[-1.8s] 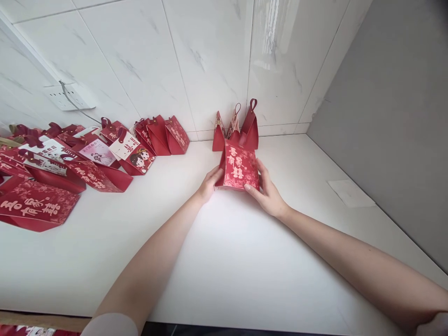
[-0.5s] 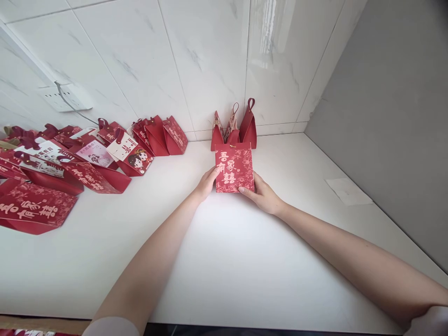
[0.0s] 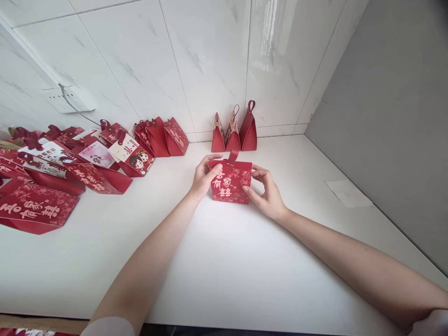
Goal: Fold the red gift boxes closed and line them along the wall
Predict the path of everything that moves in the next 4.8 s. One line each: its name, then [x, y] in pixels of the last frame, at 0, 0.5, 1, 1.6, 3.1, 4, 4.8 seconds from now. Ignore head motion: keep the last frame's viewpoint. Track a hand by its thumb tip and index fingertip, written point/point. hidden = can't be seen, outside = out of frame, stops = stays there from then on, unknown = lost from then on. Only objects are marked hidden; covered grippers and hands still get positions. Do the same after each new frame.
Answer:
red floral gift box with gold characters: [232, 181] [247, 197] [248, 197] [248, 196] [247, 183] [245, 188] [246, 188]
left hand: [221, 165]/[221, 157] [250, 178]/[248, 184] [248, 177]/[246, 185] [247, 176]/[242, 184] [229, 173]/[234, 169] [232, 178]/[235, 173] [232, 178]/[236, 173]
right hand: [245, 188]/[251, 173] [257, 180]/[255, 182] [254, 178]/[254, 181] [252, 181]/[253, 182] [264, 165]/[249, 167] [252, 183]/[249, 174] [252, 184]/[251, 172]

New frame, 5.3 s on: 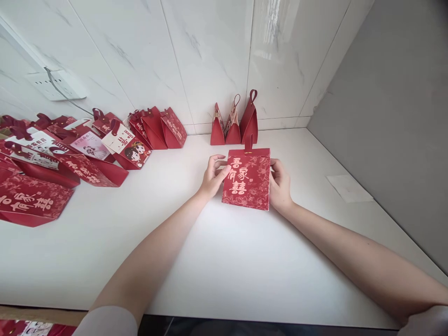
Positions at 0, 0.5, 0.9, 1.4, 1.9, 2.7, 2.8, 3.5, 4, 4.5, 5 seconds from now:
red floral gift box with gold characters: [247, 179] [230, 186] [238, 175] [236, 177] [236, 180] [237, 179] [237, 177] [231, 178] [232, 178] [232, 168] [233, 168]
right hand: [263, 167]/[258, 165] [234, 208]/[235, 168] [251, 181]/[236, 168] [264, 156]/[253, 153] [253, 162]/[242, 158] [266, 165]/[265, 163] [266, 164]/[265, 163] [259, 169]/[254, 167] [257, 169]/[259, 169] [258, 154]/[245, 134] [254, 165]/[244, 146]

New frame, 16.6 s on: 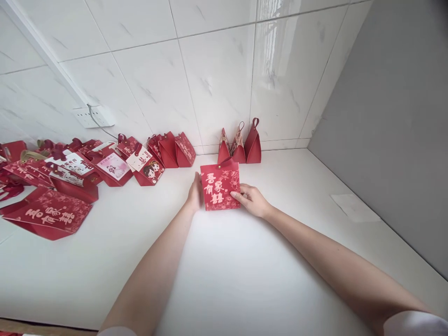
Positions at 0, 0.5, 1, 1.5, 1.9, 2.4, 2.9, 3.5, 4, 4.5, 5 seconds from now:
red floral gift box with gold characters: [221, 187] [228, 180] [227, 181] [228, 183] [227, 179] [229, 177] [229, 177] [228, 179] [228, 177] [233, 180] [229, 182]
left hand: [198, 174]/[214, 174] [218, 180]/[222, 176] [218, 188]/[222, 181] [218, 190]/[221, 185] [216, 183]/[221, 183] [216, 180]/[222, 180] [216, 179]/[223, 181] [216, 195]/[222, 181] [216, 182]/[221, 178] [231, 193]/[220, 169] [222, 183]/[230, 173]
right hand: [232, 194]/[234, 201] [241, 190]/[239, 193] [242, 190]/[233, 188] [241, 192]/[239, 194] [241, 188]/[240, 195] [243, 184]/[239, 192] [244, 184]/[241, 193] [242, 188]/[241, 194] [244, 184]/[244, 194] [243, 185]/[237, 184] [236, 194]/[236, 172]

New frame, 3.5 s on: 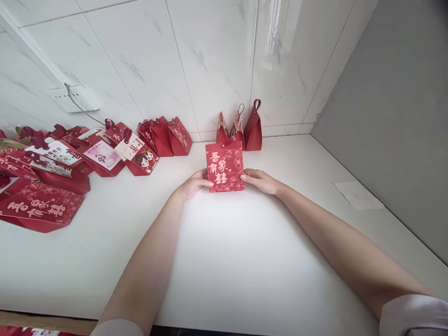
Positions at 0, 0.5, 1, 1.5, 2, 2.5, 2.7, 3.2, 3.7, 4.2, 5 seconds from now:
left hand: [213, 184]/[220, 170] [212, 171]/[218, 166] [229, 182]/[217, 157] [219, 172]/[228, 161] [225, 175]/[225, 160] [227, 179]/[227, 161] [226, 176]/[227, 161] [226, 175]/[228, 166] [220, 172]/[221, 164] [213, 166]/[220, 162] [214, 166]/[220, 165]
right hand: [241, 176]/[240, 183] [243, 173]/[242, 183] [242, 174]/[236, 173] [235, 183]/[234, 159] [236, 184]/[232, 162] [242, 194]/[235, 158] [241, 193]/[235, 159] [240, 190]/[236, 158] [243, 178]/[246, 176] [242, 177]/[231, 174] [242, 176]/[231, 176]

